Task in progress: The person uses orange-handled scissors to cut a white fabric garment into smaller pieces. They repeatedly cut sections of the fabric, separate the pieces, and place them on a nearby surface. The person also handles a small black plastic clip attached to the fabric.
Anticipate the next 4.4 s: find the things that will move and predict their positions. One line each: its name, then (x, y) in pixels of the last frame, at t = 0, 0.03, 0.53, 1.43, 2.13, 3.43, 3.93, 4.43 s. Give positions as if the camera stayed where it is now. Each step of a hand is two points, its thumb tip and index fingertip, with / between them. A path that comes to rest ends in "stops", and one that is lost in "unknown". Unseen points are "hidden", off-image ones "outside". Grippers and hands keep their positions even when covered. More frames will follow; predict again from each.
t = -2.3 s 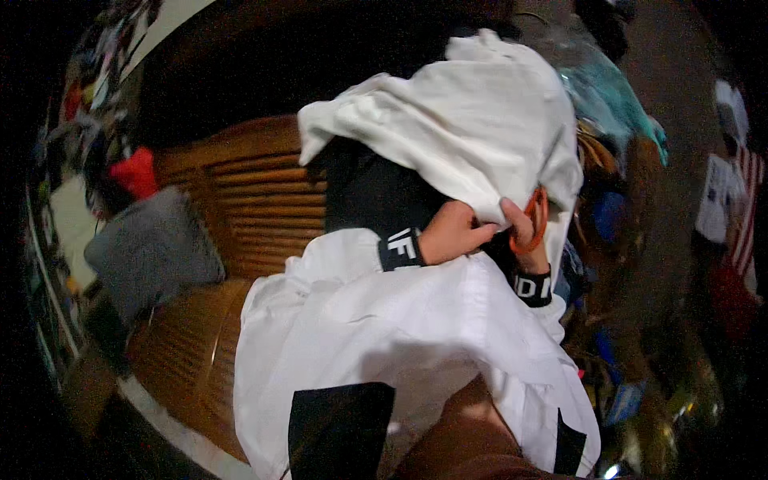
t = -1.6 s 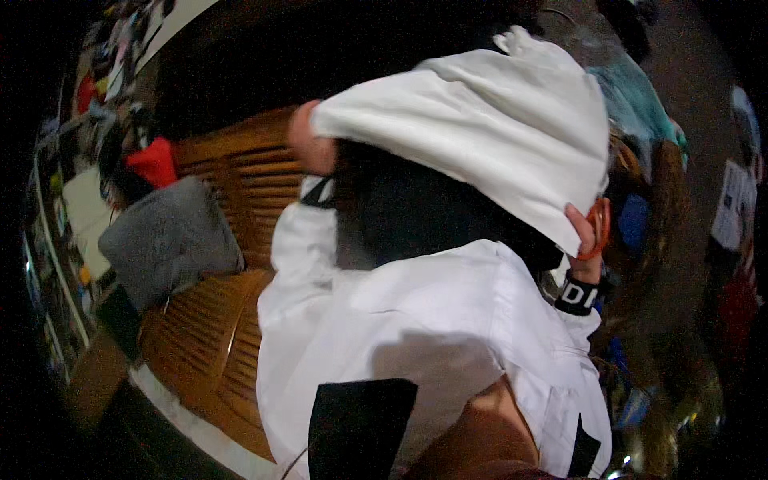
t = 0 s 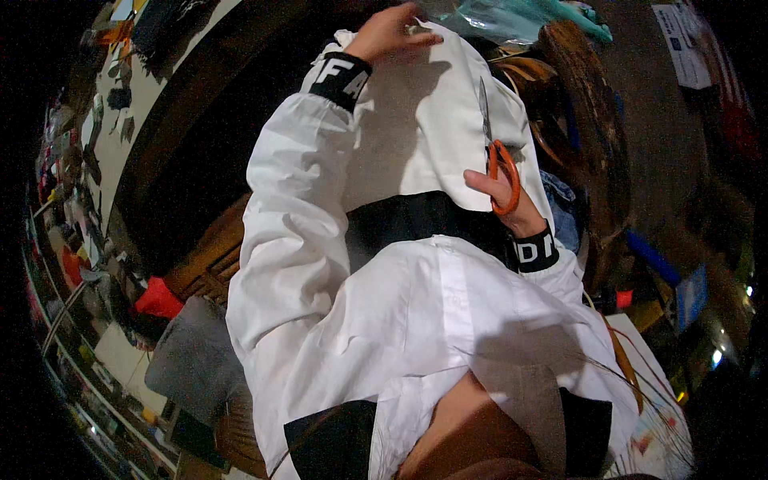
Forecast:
orange-handled scissors: (494, 150) (496, 150) (505, 145) (498, 139) (494, 140) (494, 129) (497, 119) (484, 126)
large white fabric garment: (432, 120) (433, 120) (380, 128) (367, 126) (364, 123) (358, 121) (349, 118) (344, 116)
left hand: (434, 38)/(423, 22) (439, 40)/(427, 26) (426, 202)/(429, 161) (481, 134)/(467, 115) (477, 124)/(469, 115) (474, 123)/(469, 116) (468, 120)/(465, 113) (460, 104)/(454, 100)
right hand: (469, 172)/(468, 147) (471, 171)/(470, 148) (537, 144)/(481, 155) (526, 143)/(488, 165) (507, 144)/(478, 152) (511, 132)/(481, 136) (505, 113)/(484, 141) (487, 125)/(472, 144)

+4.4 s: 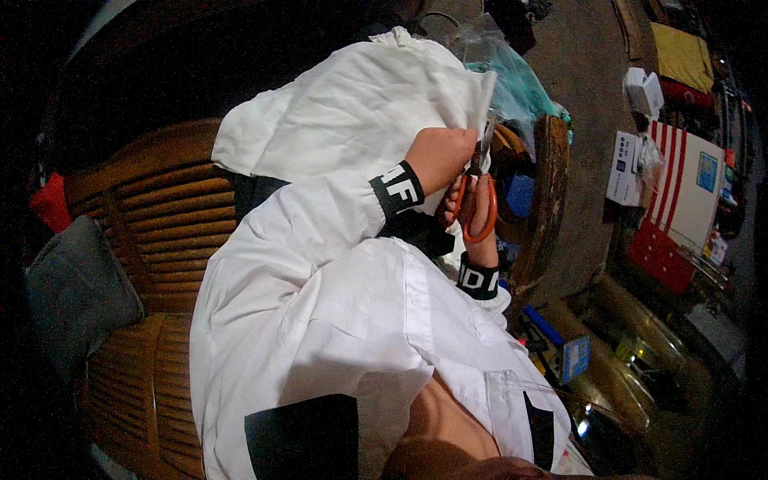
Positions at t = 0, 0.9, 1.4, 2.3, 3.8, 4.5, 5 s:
orange-handled scissors: (478, 174) (486, 175) (498, 150) (484, 165) (481, 171) (484, 160) (478, 178)
left hand: (465, 149)/(462, 144) (465, 141)/(467, 133) (468, 149)/(464, 144) (473, 134)/(471, 110) (466, 146)/(473, 129) (468, 153)/(476, 137) (464, 144)/(467, 130)
right hand: (482, 174)/(459, 185) (480, 179)/(464, 182) (496, 150)/(472, 157) (493, 168)/(461, 167) (502, 169)/(458, 182) (504, 157)/(465, 172) (500, 177)/(452, 179)

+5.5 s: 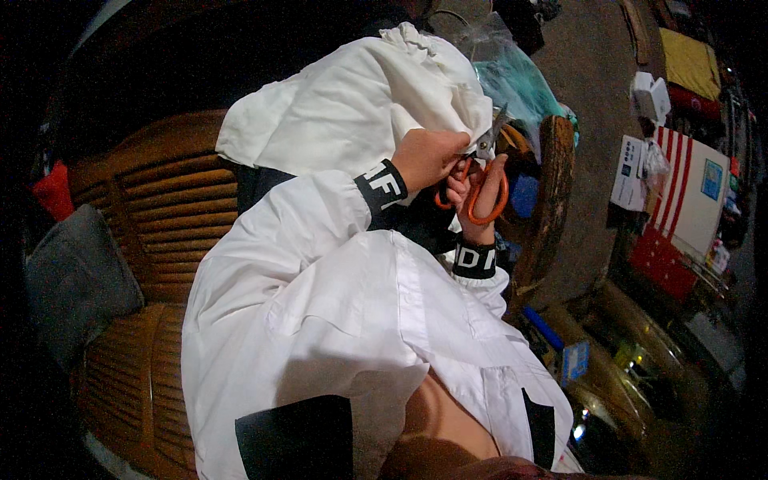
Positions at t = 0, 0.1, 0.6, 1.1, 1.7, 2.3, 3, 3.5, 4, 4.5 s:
orange-handled scissors: (482, 158) (484, 158) (489, 161) (494, 150) (494, 154) (504, 153) (517, 147) (519, 138) (522, 128) (516, 135)
large white fabric garment: (360, 103) (362, 103) (362, 103) (364, 100) (365, 102) (370, 100) (378, 103) (378, 99) (376, 97) (372, 99)
left hand: (458, 157)/(457, 147) (457, 157)/(459, 146) (461, 156)/(471, 142) (459, 151)/(469, 139) (462, 156)/(475, 145) (460, 153)/(473, 141) (454, 160)/(465, 149) (462, 149)/(470, 140) (461, 149)/(468, 140) (458, 143)/(466, 132)
right hand: (506, 157)/(464, 165) (497, 157)/(467, 168) (504, 158)/(462, 155) (506, 150)/(476, 162) (517, 152)/(475, 143) (523, 150)/(482, 151) (539, 147)/(500, 146) (541, 132)/(504, 145) (548, 125)/(508, 133) (529, 146)/(502, 132)

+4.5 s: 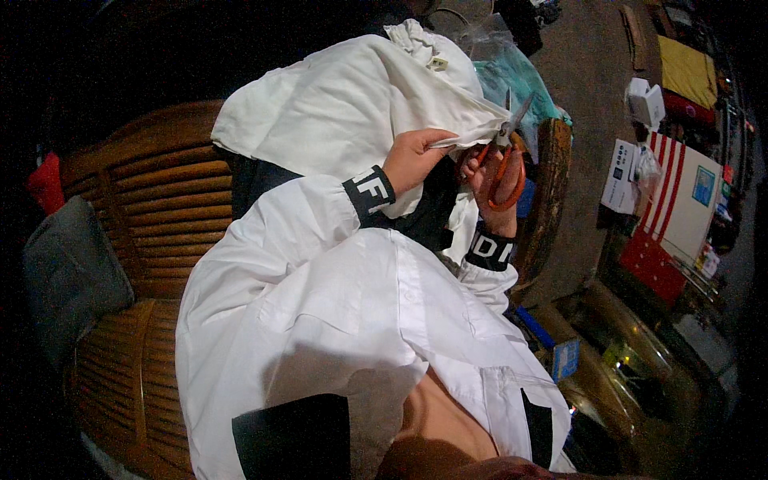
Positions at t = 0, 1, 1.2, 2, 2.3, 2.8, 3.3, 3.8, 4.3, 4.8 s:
orange-handled scissors: (504, 142) (515, 138) (518, 139) (491, 134) (469, 138) (438, 140) (461, 151) (460, 162) (452, 143) (453, 141)
large white fabric garment: (362, 103) (361, 101) (362, 101) (392, 110) (389, 113) (388, 115) (389, 118) (399, 128) (395, 132) (391, 116)
small white fabric piece: hidden hidden hidden hidden hidden hidden hidden (427, 71) (426, 83) (368, 49)
left hand: (446, 148)/(454, 137) (449, 153)/(455, 144) (446, 155)/(453, 146) (365, 74)/(361, 60) (356, 92)/(339, 70) (345, 113)/(328, 83) (350, 120)/(340, 93) (404, 71)/(409, 58) (403, 103)/(409, 83) outside
right hand: (516, 153)/(490, 139) (529, 145)/(490, 139) (542, 151)/(498, 126) (485, 138)/(471, 144) (454, 140)/(449, 145) (408, 156)/(422, 153) (428, 166)/(443, 165) (442, 166)/(447, 173) (440, 147)/(443, 151) (441, 149)/(443, 161)

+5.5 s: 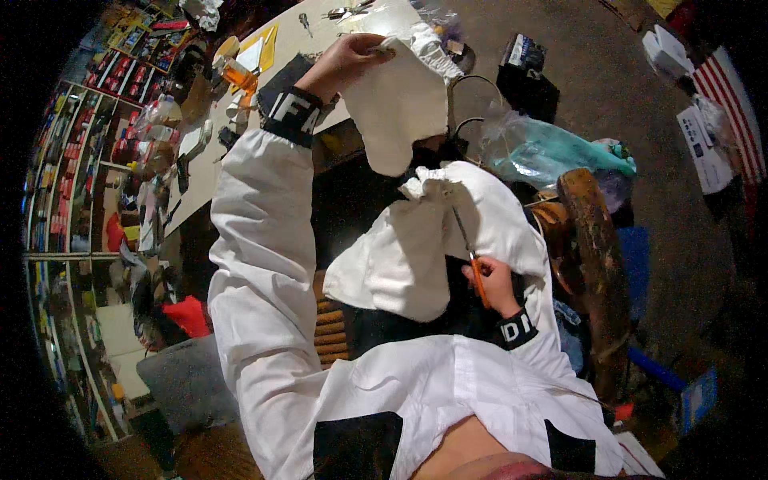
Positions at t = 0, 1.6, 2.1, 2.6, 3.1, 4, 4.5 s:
orange-handled scissors: (473, 259) (496, 250) (495, 254) (492, 251) (493, 257) (505, 260) (517, 256)
small white fabric piece: (396, 102) (353, 97) hidden hidden hidden hidden hidden
left hand: (392, 56)/(388, 49) (371, 379)/(402, 372) (363, 474)/(391, 468) outside/(380, 472) (332, 463)/(365, 455) (389, 275)/(381, 265) (496, 244)/(489, 223)
right hand: (462, 270)/(469, 274) (484, 265)/(483, 272) (484, 261)/(484, 267) (484, 256)/(484, 266) (499, 255)/(488, 281) (519, 255)/(512, 286) (506, 265)/(501, 263)

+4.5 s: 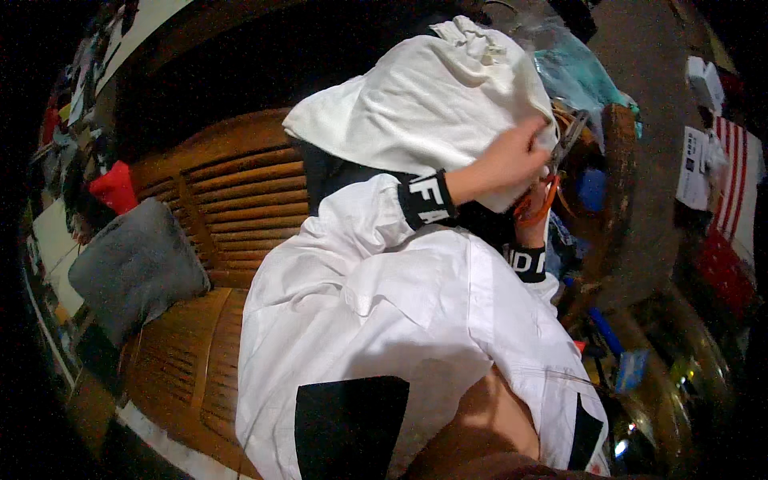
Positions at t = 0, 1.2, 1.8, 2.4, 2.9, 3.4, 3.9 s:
orange-handled scissors: (552, 173) (625, 92) (570, 155) (517, 166) (538, 179) (496, 181) (497, 180)
large white fabric garment: (432, 108) (453, 30) (427, 97) (446, 87) stops
left hand: (548, 154)/(542, 124) (277, 32)/(293, 16) (340, 134)/(353, 127) (471, 114)/(475, 125) (468, 126)/(465, 129) (475, 125)/(475, 130) (474, 121)/(476, 126)
right hand: (540, 177)/(527, 166) (596, 79)/(587, 65) (544, 150)/(543, 164) (509, 176)/(503, 173) (536, 187)/(518, 186) (492, 198)/(484, 193) (495, 194)/(479, 191)

